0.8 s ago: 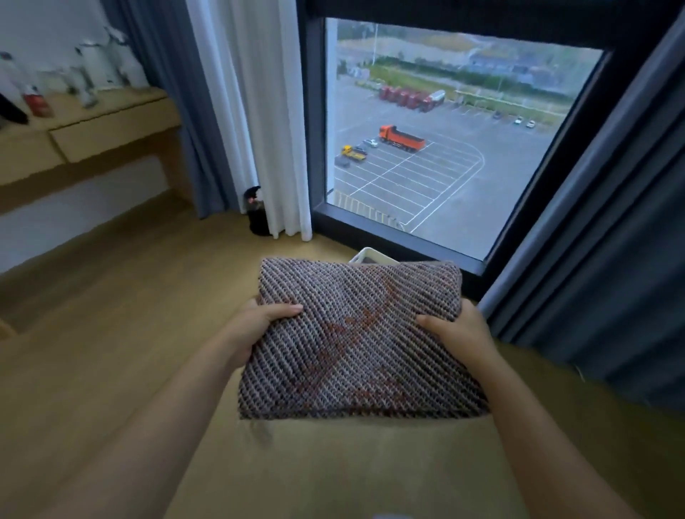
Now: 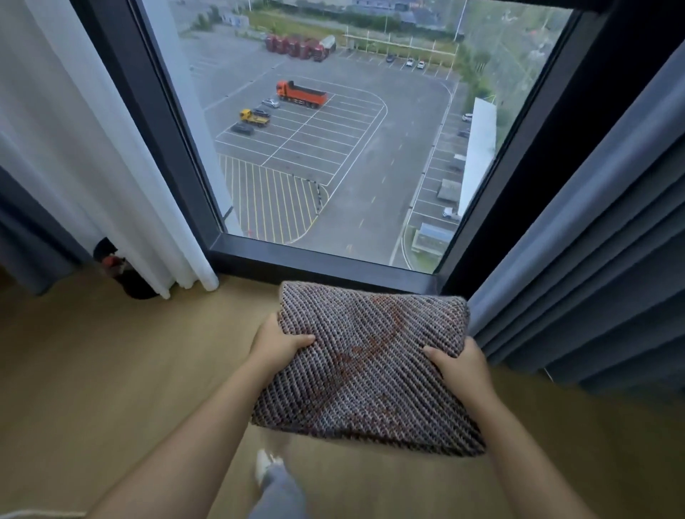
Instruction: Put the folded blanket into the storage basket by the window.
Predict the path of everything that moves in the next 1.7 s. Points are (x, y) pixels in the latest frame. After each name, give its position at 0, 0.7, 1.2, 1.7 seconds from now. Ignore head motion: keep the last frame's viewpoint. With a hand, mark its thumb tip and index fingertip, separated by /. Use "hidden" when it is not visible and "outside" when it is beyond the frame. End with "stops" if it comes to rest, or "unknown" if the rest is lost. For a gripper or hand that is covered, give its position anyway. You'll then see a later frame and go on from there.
folded knitted blanket: (370, 364) (346, 284) (325, 320) (323, 326)
left hand: (317, 333)/(296, 316) (318, 277)/(312, 269) (297, 312)/(289, 307) (311, 331)/(307, 314)
right hand: (424, 344)/(442, 332) (372, 281)/(388, 277) (349, 330)/(360, 325) (353, 338)/(364, 331)

